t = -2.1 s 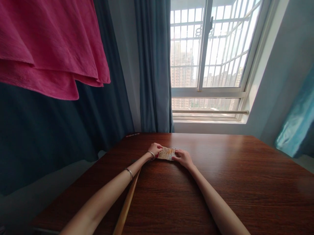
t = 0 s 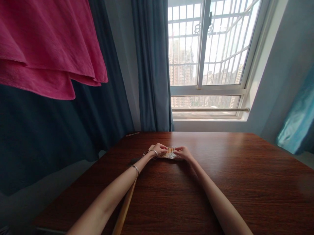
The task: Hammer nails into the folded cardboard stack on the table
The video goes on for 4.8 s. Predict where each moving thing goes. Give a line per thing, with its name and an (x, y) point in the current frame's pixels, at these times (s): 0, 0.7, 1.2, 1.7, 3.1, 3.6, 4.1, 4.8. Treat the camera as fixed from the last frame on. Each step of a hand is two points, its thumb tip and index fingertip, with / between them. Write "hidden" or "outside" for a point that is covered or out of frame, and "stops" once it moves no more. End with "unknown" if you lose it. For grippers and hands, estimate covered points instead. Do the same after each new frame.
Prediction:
folded patterned cardboard stack: (168, 153) (168, 156) (168, 156) (169, 155) (173, 149) stops
bunch of dark nails: (170, 151) (172, 151) (172, 151) (173, 149) hidden (154, 154) (153, 157) (154, 158)
left hand: (168, 151)/(168, 150) (171, 152)/(170, 151) (171, 152)/(171, 152) (172, 152)/(172, 152) (150, 148)/(148, 148) (152, 155)/(150, 155) (149, 153)/(150, 152) (140, 173)/(134, 175)
right hand: (174, 152)/(175, 150) (173, 151)/(175, 155) (173, 152)/(176, 156) (176, 148)/(176, 153) (171, 145)/(171, 149) (156, 157)/(159, 159) (156, 159)/(157, 158) (167, 161)/(164, 160)

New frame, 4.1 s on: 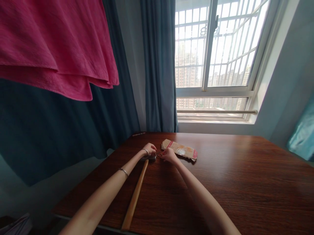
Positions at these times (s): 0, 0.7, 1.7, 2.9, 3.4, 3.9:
folded patterned cardboard stack: (180, 150) (180, 150) (179, 149) hidden (167, 149) (168, 147)
hammer with wooden handle: (138, 187) (138, 187) (131, 167) stops
left hand: (155, 152)/(156, 151) (146, 171)/(140, 172) (139, 154)/(134, 155) (141, 151)/(137, 155) (144, 150)/(141, 155) (149, 149)/(146, 154)
right hand: (161, 158)/(162, 157) (172, 160)/(169, 160) (187, 154)/(189, 145) unknown

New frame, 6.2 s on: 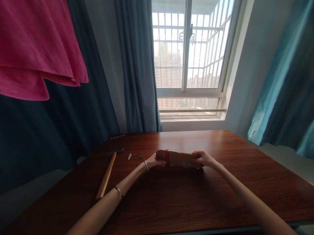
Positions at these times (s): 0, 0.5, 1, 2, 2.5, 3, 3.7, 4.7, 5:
folded patterned cardboard stack: (180, 159) (181, 161) (185, 157) (180, 161) (178, 176) (180, 166) stops
left hand: (166, 164)/(168, 151) (167, 161)/(167, 157) (158, 149)/(158, 149) (175, 159)/(175, 161) (174, 164)/(174, 166) (174, 161)/(172, 161) (174, 160)/(175, 159) (172, 172)/(172, 165) (173, 173)/(172, 165)
right hand: (194, 161)/(195, 160) (195, 162)/(193, 157) (198, 160)/(192, 155) (191, 167)/(186, 158) (184, 161)/(182, 160) (187, 161)/(188, 160) (190, 160)/(189, 155) (188, 168)/(186, 161) (188, 169)/(187, 161)

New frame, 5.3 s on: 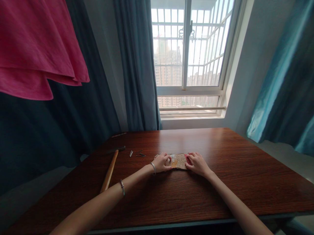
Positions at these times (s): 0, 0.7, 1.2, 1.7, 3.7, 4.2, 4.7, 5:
hammer with wooden handle: (111, 168) (111, 168) (111, 168) (111, 168) (110, 171) (126, 151) (173, 169) (188, 170)
left hand: (172, 169)/(171, 161) (131, 149)/(132, 150) (128, 154)/(127, 155) (133, 152)/(130, 155) (120, 160)/(115, 160) (134, 141)/(130, 149) (179, 150)/(179, 155) (186, 156)/(187, 155)
right hand: (187, 164)/(186, 157) (205, 153)/(202, 154) (204, 156)/(201, 156) (204, 156)/(201, 156) (204, 156)/(201, 157) (196, 156)/(193, 155) (171, 164)/(171, 160) (182, 162)/(183, 164)

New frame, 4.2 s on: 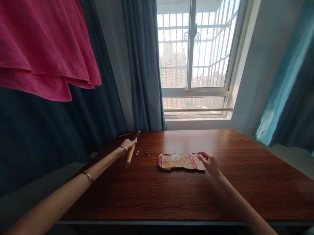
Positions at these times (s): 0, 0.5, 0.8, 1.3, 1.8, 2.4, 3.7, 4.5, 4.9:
hammer with wooden handle: (132, 148) (176, 163) (191, 166) (224, 163) (224, 167) (223, 168) (226, 171) stops
left hand: (139, 140)/(136, 147) (183, 149)/(183, 154) (189, 155)/(190, 155) (154, 165)/(155, 167) (154, 172)/(154, 172) (156, 165)/(154, 167) (180, 151)/(180, 152) stops
right hand: (199, 156)/(197, 155) (174, 162)/(175, 159) (185, 160)/(186, 163) (220, 162)/(220, 162) (221, 166)/(221, 165) (220, 167)/(221, 167) (190, 163)/(188, 156) stops

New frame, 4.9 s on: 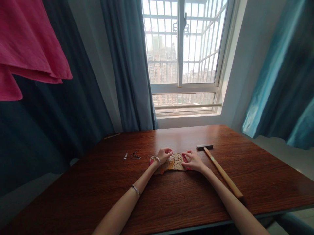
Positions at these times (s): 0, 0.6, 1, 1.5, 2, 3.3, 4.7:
hammer with wooden handle: (219, 168) (219, 168) (219, 168) (219, 168) (219, 168) (212, 159) (196, 162)

